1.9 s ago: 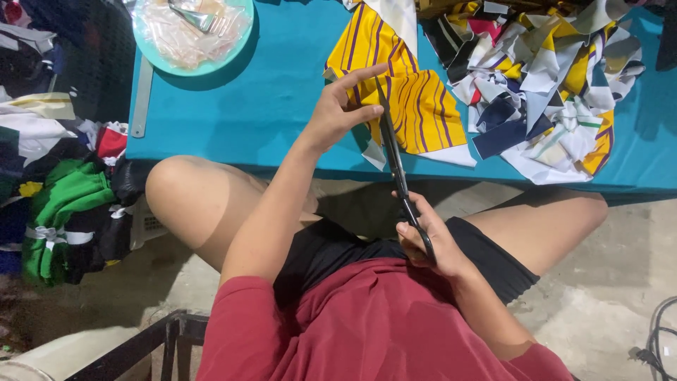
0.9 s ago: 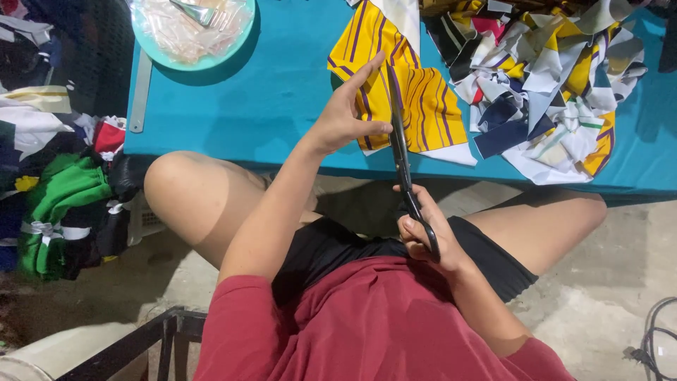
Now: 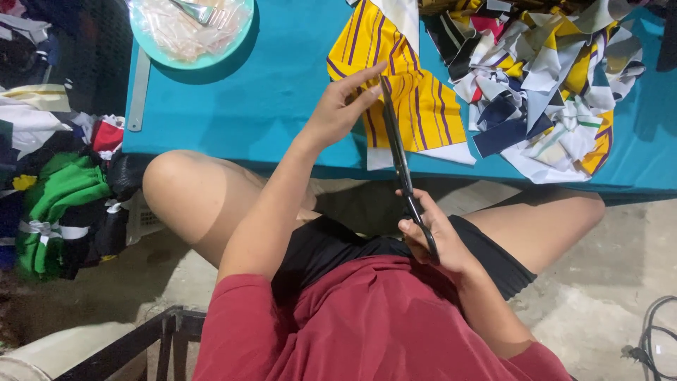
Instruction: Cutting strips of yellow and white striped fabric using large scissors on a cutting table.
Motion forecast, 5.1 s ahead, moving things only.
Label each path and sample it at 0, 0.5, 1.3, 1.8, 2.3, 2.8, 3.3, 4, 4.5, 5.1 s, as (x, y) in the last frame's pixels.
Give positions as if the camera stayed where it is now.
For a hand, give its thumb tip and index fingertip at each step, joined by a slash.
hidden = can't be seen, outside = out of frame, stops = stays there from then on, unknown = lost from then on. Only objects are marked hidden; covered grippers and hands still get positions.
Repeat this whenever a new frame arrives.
left hand: (380, 96)/(386, 69) (368, 86)/(374, 73) (387, 113)/(384, 64) (390, 117)/(379, 56) (381, 103)/(376, 58) (383, 107)/(375, 55) (383, 110)/(376, 54) (380, 98)/(380, 62) (388, 116)/(385, 63) (390, 120)/(382, 58)
right hand: (401, 224)/(395, 196) (399, 228)/(393, 202) (401, 229)/(391, 196) (396, 220)/(388, 184) stops

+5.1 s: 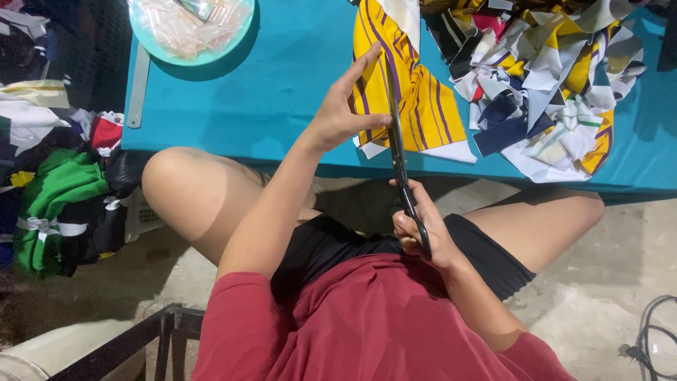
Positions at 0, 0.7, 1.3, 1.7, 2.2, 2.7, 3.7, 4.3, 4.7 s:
left hand: (393, 117)/(385, 55) (389, 103)/(383, 55) (390, 111)/(384, 55) (391, 116)/(382, 54) (392, 116)/(383, 56) (383, 98)/(379, 56) (392, 113)/(380, 55) (378, 92)/(378, 57) (390, 112)/(378, 50)

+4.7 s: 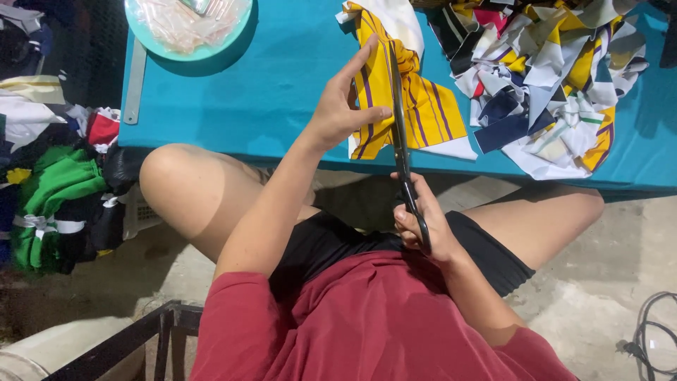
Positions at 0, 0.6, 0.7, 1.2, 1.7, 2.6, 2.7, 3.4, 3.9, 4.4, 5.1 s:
large black scissors: (403, 151) (404, 151) (403, 152) (404, 152) (505, 165) (452, 47) (495, 28) (464, 56) (464, 58) (459, 58) (473, 59)
yellow and white striped fabric: (402, 79) (403, 80) (402, 81) (403, 81) (395, 88) (391, 77) (398, 75) (406, 81) (411, 68) stops
left hand: (392, 108)/(380, 44) (394, 109)/(380, 45) (394, 110)/(380, 46) (389, 102)/(380, 47) (359, 78)/(365, 60) (355, 78)/(367, 72) (359, 85)/(373, 73) (376, 65)/(365, 45) outside (388, 70)/(380, 64) (402, 107)/(382, 62)
right hand: (395, 213)/(392, 177) (392, 211)/(391, 179) (391, 209)/(391, 179) (393, 212)/(395, 180) (472, 201)/(509, 169) (448, 98)/(465, 53) (481, 87)/(506, 33) (444, 105)/(478, 69) (446, 105)/(479, 72) (447, 106)/(477, 72) (451, 99)/(485, 72)

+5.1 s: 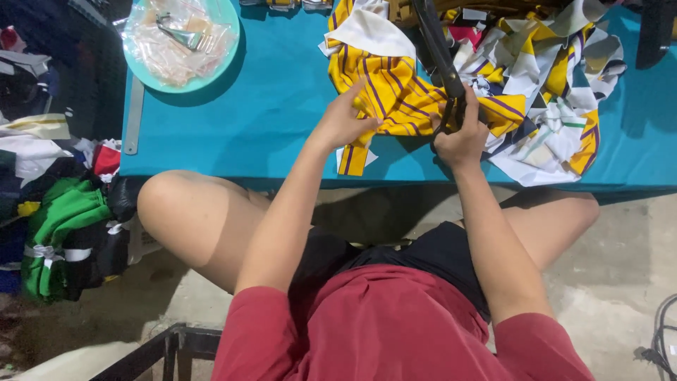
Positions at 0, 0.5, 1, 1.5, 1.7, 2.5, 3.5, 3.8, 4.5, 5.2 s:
large black scissors: (449, 74) (446, 75) (445, 75) (445, 77) (479, 79) (438, 170) (401, 184) (398, 177) stops
left hand: (384, 124)/(363, 82) (360, 115)/(368, 101) (370, 125)/(383, 111) (375, 122)/(382, 103) (380, 131)/(388, 107) (376, 123)/(381, 100) (372, 140)/(374, 93) (375, 144)/(375, 87) (378, 150)/(371, 80) (378, 144)/(370, 78)
right hand: (432, 113)/(461, 86) (432, 114)/(460, 86) (431, 114)/(458, 88) (432, 115)/(458, 85) (436, 130)/(463, 98) (462, 219)/(435, 185) (432, 228)/(405, 203) (424, 222)/(398, 195) (412, 220)/(391, 191) (403, 227)/(392, 194)

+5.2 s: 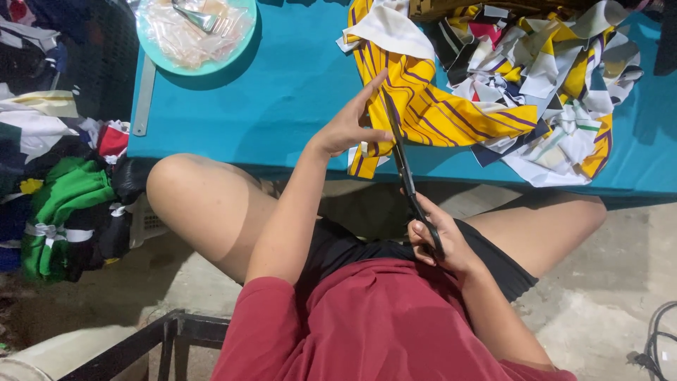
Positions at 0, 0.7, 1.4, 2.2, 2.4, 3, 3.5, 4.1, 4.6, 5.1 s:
large black scissors: (406, 174) (405, 172) (401, 166) (401, 164) (401, 164) (399, 165) (402, 162) (402, 162) (401, 167) (497, 113)
yellow and white striped fabric: (407, 91) (407, 91) (408, 92) (408, 93) (407, 94) (406, 94) (407, 96) (406, 96) (404, 99) (403, 105)
left hand: (391, 139)/(387, 72) (379, 107)/(384, 81) (390, 116)/(382, 71) (392, 121)/(378, 69) (391, 122)/(378, 68) (382, 107)/(376, 68) (391, 119)/(380, 69) (391, 122)/(379, 69) (370, 95)/(371, 68) (373, 119)/(383, 96)
right hand: (412, 223)/(402, 190) (415, 226)/(398, 187) (409, 221)/(392, 183) (399, 216)/(393, 178) (396, 217)/(395, 176) (398, 218)/(393, 178) (403, 217)/(392, 177) (397, 215)/(394, 175) (403, 222)/(399, 182) (439, 167)/(484, 127)

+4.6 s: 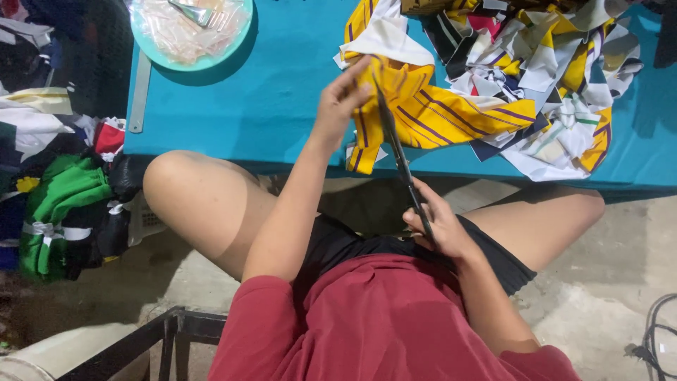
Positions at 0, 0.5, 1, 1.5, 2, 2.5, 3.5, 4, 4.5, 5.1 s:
large black scissors: (401, 161) (498, 106) (485, 62) (538, 74) (533, 74) (525, 67) (516, 63) (539, 87) (427, 156) (407, 165)
yellow and white striped fabric: (404, 92) (403, 99) (405, 86) (412, 87) (424, 72) (417, 70) (407, 84) stops
left hand: (370, 88)/(370, 61) (373, 113)/(383, 90) (363, 94)/(366, 73) (378, 67)/(363, 49) (387, 44)/(370, 49) (387, 86)/(376, 49) (375, 113)/(389, 102) (358, 84)/(379, 77) (357, 87)/(373, 74) (379, 92)/(379, 55)
right hand: (404, 216)/(400, 176) (439, 161)/(485, 120) (457, 116)/(493, 83) (482, 106)/(528, 90) (479, 103)/(524, 90) (473, 103)/(518, 88) (470, 105)/(513, 82) (478, 125)/(520, 93) (429, 208)/(418, 170) (427, 224)/(406, 195)

